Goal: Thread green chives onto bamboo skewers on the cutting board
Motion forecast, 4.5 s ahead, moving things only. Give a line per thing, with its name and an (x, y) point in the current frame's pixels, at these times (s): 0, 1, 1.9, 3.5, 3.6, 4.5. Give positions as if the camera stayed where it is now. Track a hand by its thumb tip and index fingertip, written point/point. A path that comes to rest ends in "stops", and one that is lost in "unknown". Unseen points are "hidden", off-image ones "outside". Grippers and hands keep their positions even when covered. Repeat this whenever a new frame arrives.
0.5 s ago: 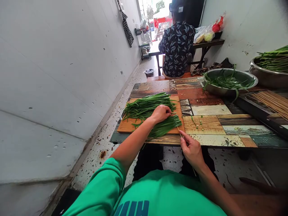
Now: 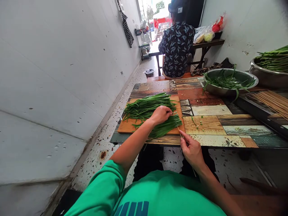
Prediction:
bamboo skewer: (179, 131) (177, 125) (182, 108) (191, 132) stops
flat row of green chives: (164, 126) (157, 120) (162, 112) (172, 117) (172, 117) (172, 119)
left hand: (170, 114)/(172, 115) (164, 104)/(166, 105) (162, 119)/(161, 109) (143, 121)/(143, 114) stops
right hand: (182, 138)/(178, 131) (178, 127)/(174, 122) (182, 112)/(179, 109) (188, 127)/(187, 126) unknown

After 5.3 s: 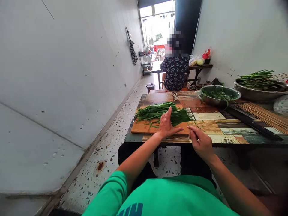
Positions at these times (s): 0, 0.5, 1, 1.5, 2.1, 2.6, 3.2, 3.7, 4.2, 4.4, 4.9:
bamboo skewer: (189, 128) (174, 134) (184, 134) (187, 133) (186, 129) stops
flat row of green chives: (176, 119) (160, 125) (170, 130) (173, 129) stops
left hand: (182, 128)/(170, 106) (151, 124)/(158, 116) (169, 119)/(170, 120) (173, 115)/(172, 116) (174, 118)/(175, 118) (174, 118)/(175, 118) (172, 117)/(173, 117) (173, 116)/(174, 116) (173, 117)/(173, 117) (174, 117)/(175, 118) (174, 117)/(175, 118)
right hand: (190, 133)/(186, 128) (176, 136)/(174, 137) (186, 137)/(183, 133) (189, 137)/(185, 132) (189, 134)/(185, 130) stops

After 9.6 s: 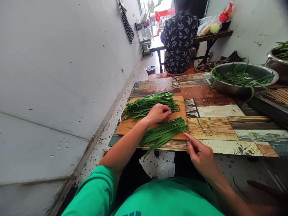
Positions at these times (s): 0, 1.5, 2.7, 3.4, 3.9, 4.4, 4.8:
bamboo skewer: (186, 136) (186, 135) (186, 134) (187, 135) (186, 135) (186, 135) (194, 135)
flat row of green chives: (167, 131) (167, 131) (167, 130) (168, 130) (167, 129) (167, 129) (173, 127)
left hand: (169, 113)/(170, 114) (172, 115)/(174, 116) (164, 122)/(164, 122) (171, 114)/(173, 114) stops
right hand: (189, 143)/(184, 134) (188, 142)/(184, 134) (189, 143)/(185, 134) (190, 144)/(185, 134) (190, 144)/(186, 134) (189, 143)/(185, 134) (195, 143)/(193, 133)

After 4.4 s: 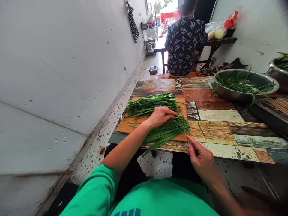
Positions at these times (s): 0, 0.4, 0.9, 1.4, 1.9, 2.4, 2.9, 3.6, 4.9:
bamboo skewer: (187, 137) (195, 137) (193, 137) (193, 136) (193, 137) stops
flat row of green chives: (168, 130) (175, 128) (173, 128) (174, 128) stops
single green chive leaf: hidden hidden (166, 116) (166, 116) (179, 111) (183, 113) (185, 117) hidden hidden
left hand: (174, 116)/(177, 116) (174, 116)/(176, 117) (152, 112)/(153, 114) (150, 116)/(151, 116) (176, 113)/(178, 113) (181, 114)/(183, 114) (179, 117)/(184, 117) (178, 113)/(180, 113) (182, 116)/(185, 116)
right hand: (189, 145)/(186, 136) (196, 145)/(194, 135) (195, 145)/(192, 135) (195, 145)/(192, 135) (196, 146)/(192, 136) stops

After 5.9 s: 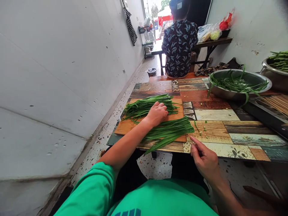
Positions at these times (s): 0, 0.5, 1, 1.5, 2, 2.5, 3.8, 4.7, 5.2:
single green chive leaf: (171, 113) (174, 113) (178, 113) (181, 114) (181, 115) (181, 115) hidden hidden hidden
single green chive leaf: hidden hidden hidden hidden hidden hidden (170, 112) (180, 115) (180, 115)
left hand: (166, 114)/(163, 117) (170, 117)/(171, 117) (176, 115)/(179, 114) (177, 115)/(181, 115) (178, 115)/(181, 116) (180, 116)/(181, 118) (165, 112)/(165, 111) (178, 117)/(178, 115) (177, 115)/(178, 117)

